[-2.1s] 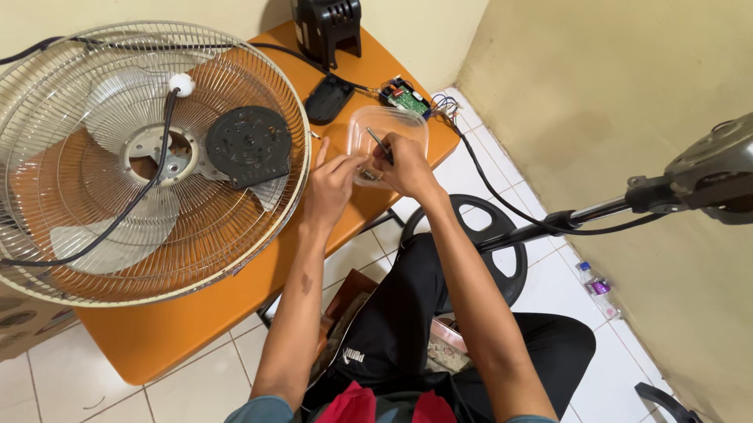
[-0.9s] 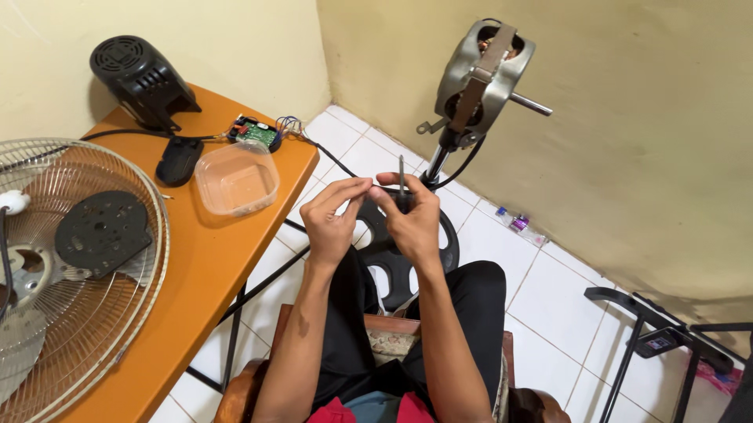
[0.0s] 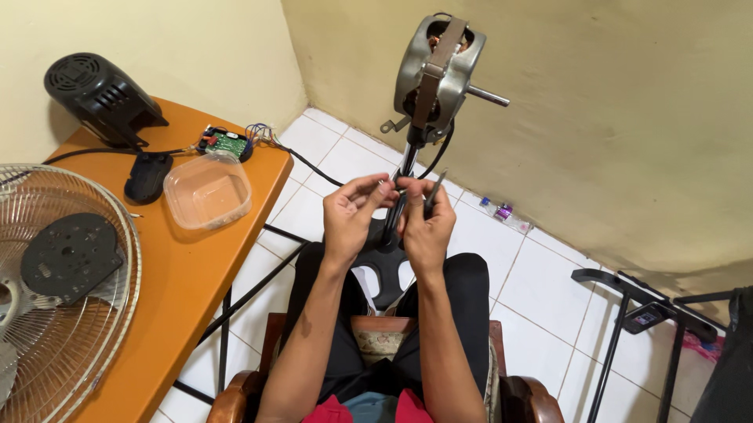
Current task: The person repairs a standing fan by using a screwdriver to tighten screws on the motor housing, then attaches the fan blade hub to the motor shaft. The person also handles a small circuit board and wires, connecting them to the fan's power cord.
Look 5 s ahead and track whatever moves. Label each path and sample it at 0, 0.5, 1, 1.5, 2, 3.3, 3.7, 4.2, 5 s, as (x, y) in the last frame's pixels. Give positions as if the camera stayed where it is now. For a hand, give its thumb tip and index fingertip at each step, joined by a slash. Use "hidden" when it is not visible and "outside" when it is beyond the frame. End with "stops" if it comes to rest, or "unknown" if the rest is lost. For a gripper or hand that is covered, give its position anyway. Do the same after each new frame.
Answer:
black-handled screwdriver: (428, 204) (454, 194) (456, 197) (457, 199) (471, 165) (451, 152) (447, 155) stops
small metal screw: (401, 190) (426, 170) (420, 176) (422, 178) (441, 137) (425, 129) hidden hidden hidden
left hand: (385, 187)/(386, 175) (393, 166)/(395, 152) (408, 171)/(415, 164) (412, 175)/(417, 166) (401, 130)/(403, 116) (411, 138)/(411, 122) (413, 141)/(414, 129) (417, 144)/(415, 132) (418, 147)/(418, 134)
right hand: (413, 185)/(403, 187) (433, 178)/(432, 169) (429, 181)/(428, 181) (427, 185)/(430, 178) (448, 141)/(450, 136) (435, 127)/(435, 126) (439, 124)/(442, 124) (438, 128)/(441, 128) (440, 132)/(439, 130)

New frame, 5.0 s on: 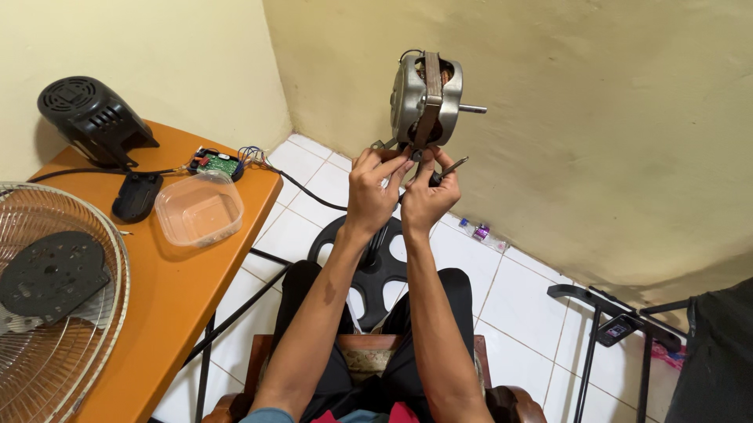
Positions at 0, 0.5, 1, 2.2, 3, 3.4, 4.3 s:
black-handled screwdriver: (439, 177) (442, 181) (427, 203) (424, 197) (442, 175) (453, 175) (410, 213)
left hand: (409, 166)/(409, 154) (404, 164)/(403, 150) (391, 176)/(390, 160) (399, 180)/(400, 165) (392, 153)/(391, 144) (390, 148)/(389, 139) (407, 196)/(409, 194)
right hand: (429, 152)/(428, 150) (429, 155)/(430, 147) (410, 188)/(414, 179) (405, 185)/(402, 182) (427, 173)/(425, 162) (438, 176)/(455, 166) (407, 209)/(411, 193)

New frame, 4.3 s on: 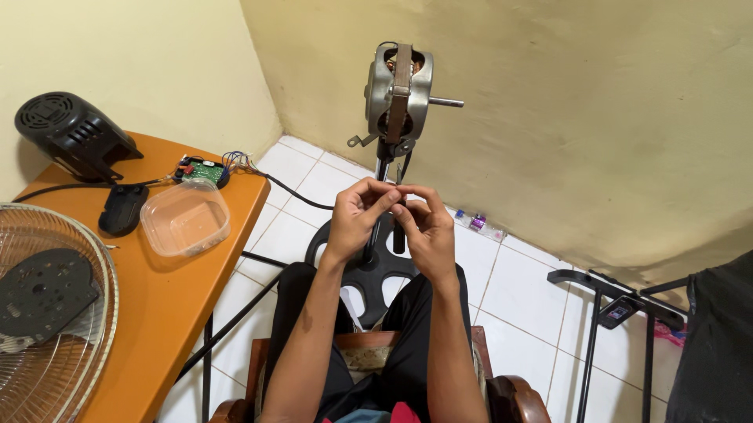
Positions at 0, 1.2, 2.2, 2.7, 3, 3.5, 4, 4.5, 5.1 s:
black-handled screwdriver: (399, 211) (402, 208) (364, 189) (359, 181) (358, 185) (348, 183) (351, 168) stops
small metal screw: hidden (403, 199) (394, 177) (390, 166) (391, 168) (393, 172) hidden hidden hidden
left hand: (394, 195)/(397, 192) (394, 200)/(399, 193) (368, 176)/(381, 162) (382, 167)/(384, 161) (386, 172)/(390, 169) (379, 169)/(384, 162) (378, 143)/(376, 135) (376, 141)/(374, 137) (379, 140)/(371, 138)
right hand: (395, 208)/(399, 191) (404, 207)/(407, 199) (411, 170)/(408, 164) (392, 170)/(395, 163) (390, 173)/(398, 166) (398, 171)/(408, 164) (408, 153)/(407, 145) (395, 153)/(401, 145) (399, 148)/(406, 144)

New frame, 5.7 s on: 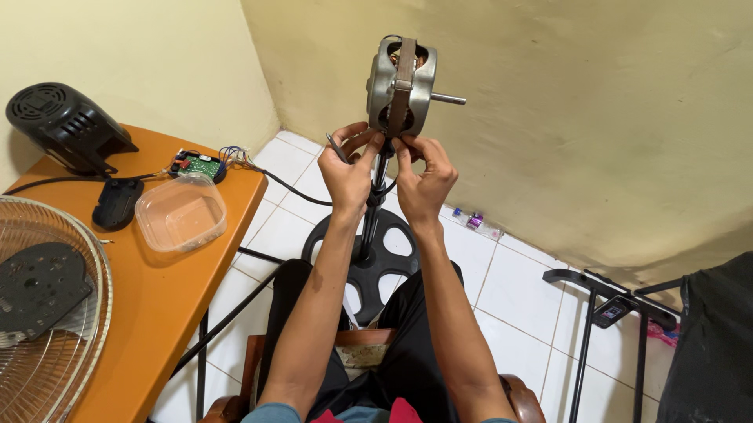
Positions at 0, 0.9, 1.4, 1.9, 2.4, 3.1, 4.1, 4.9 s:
black-handled screwdriver: (342, 156) (341, 158) (342, 158) (339, 162) (340, 161) (365, 185) (441, 156) (435, 151)
left hand: (381, 137)/(367, 127) (376, 135)/(360, 125) (382, 140)/(362, 128) (374, 136)/(361, 132) (380, 140)/(363, 139) (366, 160)/(382, 149) (396, 137)/(386, 128) (383, 133)/(380, 118)
right hand: (397, 141)/(403, 138) (399, 141)/(403, 138) (399, 141)/(405, 138) (399, 143)/(403, 138) (400, 142)/(405, 137) (402, 151)/(410, 136) (441, 162)/(448, 152) (433, 158)/(440, 146)

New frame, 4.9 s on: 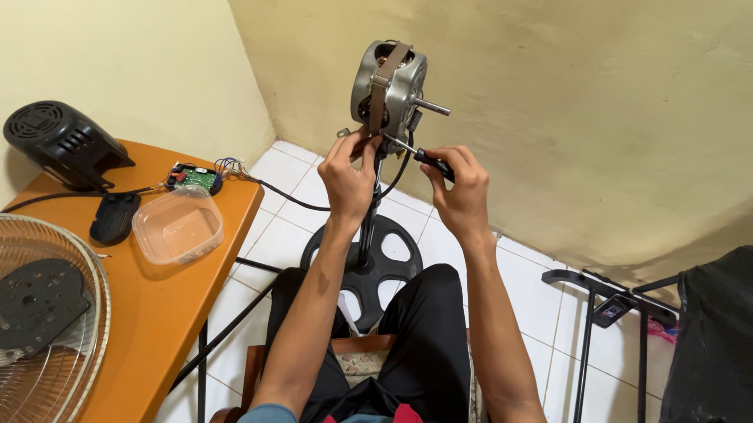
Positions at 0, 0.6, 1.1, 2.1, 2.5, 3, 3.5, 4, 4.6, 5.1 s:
left hand: (372, 141)/(369, 127) (365, 132)/(364, 131) (376, 140)/(370, 128) (385, 143)/(370, 139) (388, 142)/(370, 142) (387, 141)/(370, 143) (388, 141)/(371, 149) (390, 144)/(373, 150) (382, 140)/(363, 146) (382, 141)/(363, 149)
right hand: (422, 164)/(428, 152) (422, 163)/(427, 151) (426, 163)/(429, 151) (425, 164)/(436, 144) (428, 152)/(434, 145) (421, 165)/(433, 142) (421, 152)/(430, 145) (428, 150)/(431, 148) (418, 160)/(427, 150) (417, 163)/(426, 151)

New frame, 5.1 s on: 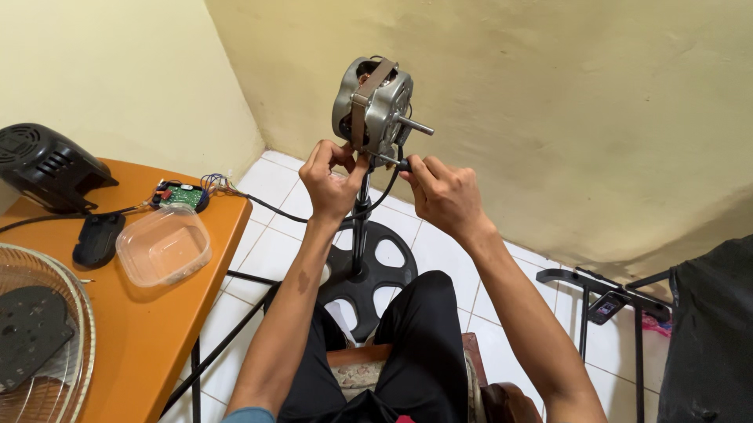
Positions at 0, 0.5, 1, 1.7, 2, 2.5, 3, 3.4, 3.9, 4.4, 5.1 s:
black-handled screwdriver: (405, 165) (408, 163) (424, 170) (407, 146) (441, 123) (416, 133) (416, 135) (435, 131) (419, 141) (423, 181) (406, 145)
metal fan motor on a black stand: (372, 105) (373, 105) (371, 105) (366, 103) (361, 111) (362, 116) (356, 118) (355, 116) (356, 118) (360, 119) (363, 116)
left hand: (367, 151)/(348, 160) (367, 153)/(348, 160) (360, 155)/(345, 148) (343, 131)/(314, 78) (331, 122)/(309, 76) (322, 106)/(332, 79) (306, 132)/(315, 90) (305, 117)/(321, 89) (306, 120)/(322, 94) (355, 155)/(320, 113) (377, 153)/(337, 105)
right hand: (403, 173)/(411, 161) (405, 168)/(411, 164) (419, 175)/(426, 170) (403, 153)/(404, 146) (403, 130)/(422, 107) (393, 136)/(403, 112) (388, 134)/(399, 104) (399, 139)/(406, 105) (386, 138)/(398, 110) (420, 191)/(426, 177) (410, 152)/(412, 137)

